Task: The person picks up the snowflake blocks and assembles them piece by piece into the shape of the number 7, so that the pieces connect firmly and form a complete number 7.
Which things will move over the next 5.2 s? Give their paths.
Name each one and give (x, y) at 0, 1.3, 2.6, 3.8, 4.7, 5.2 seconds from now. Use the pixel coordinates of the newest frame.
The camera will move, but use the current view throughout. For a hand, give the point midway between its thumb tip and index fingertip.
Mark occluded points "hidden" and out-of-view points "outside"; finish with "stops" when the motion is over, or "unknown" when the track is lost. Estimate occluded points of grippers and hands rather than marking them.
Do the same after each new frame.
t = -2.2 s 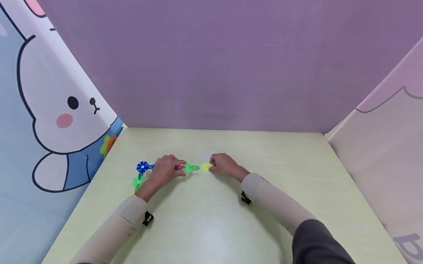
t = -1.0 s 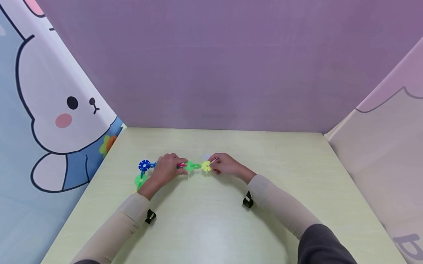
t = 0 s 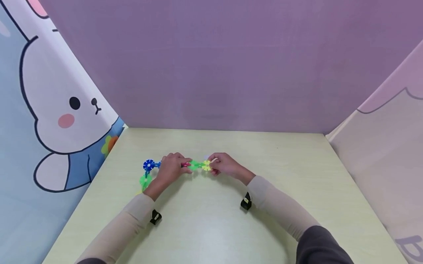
pale lavender snowflake block: (209, 158) (209, 158) (210, 157) (219, 156) (216, 160) (216, 160)
right hand: (207, 165) (212, 155) (209, 157) (215, 160) stops

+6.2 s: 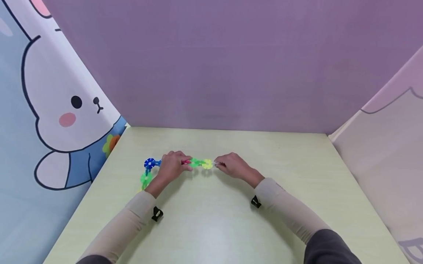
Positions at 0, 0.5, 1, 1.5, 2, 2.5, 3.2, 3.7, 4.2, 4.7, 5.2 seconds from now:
multicolored snowflake block chain: (150, 164) (150, 163) (149, 160) (150, 160) (150, 164) (154, 167) (150, 160) (153, 162) (154, 161) (154, 159) (158, 152)
left hand: (191, 164) (192, 162) (191, 163) (192, 161) (193, 164) (200, 164) (209, 166) (211, 166) (210, 165) (211, 167) (208, 158)

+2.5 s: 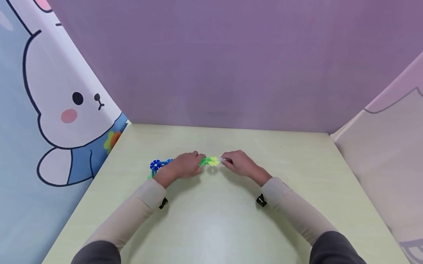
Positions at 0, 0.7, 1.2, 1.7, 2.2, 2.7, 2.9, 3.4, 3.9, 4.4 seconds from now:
multicolored snowflake block chain: (155, 165) (152, 158) (155, 159) (155, 158) (155, 157) (160, 150) (164, 144) (177, 138) (186, 138) (195, 135)
yellow snowflake block: (214, 161) (213, 163) (214, 162) (215, 163) (215, 162) (217, 161) (220, 160) (227, 159) (234, 158) (238, 163)
pale lavender snowflake block: (223, 160) (222, 162) (222, 161) (222, 163) (221, 163) (224, 161) (228, 160) (235, 160) (242, 161) (246, 165)
left hand: (202, 163) (211, 165) (213, 164) (212, 164) (212, 166) (210, 156) (201, 146) (169, 141) (177, 143) (186, 139)
right hand: (220, 163) (219, 165) (220, 165) (220, 165) (219, 166) (222, 165) (225, 164) (233, 164) (239, 163) (245, 168)

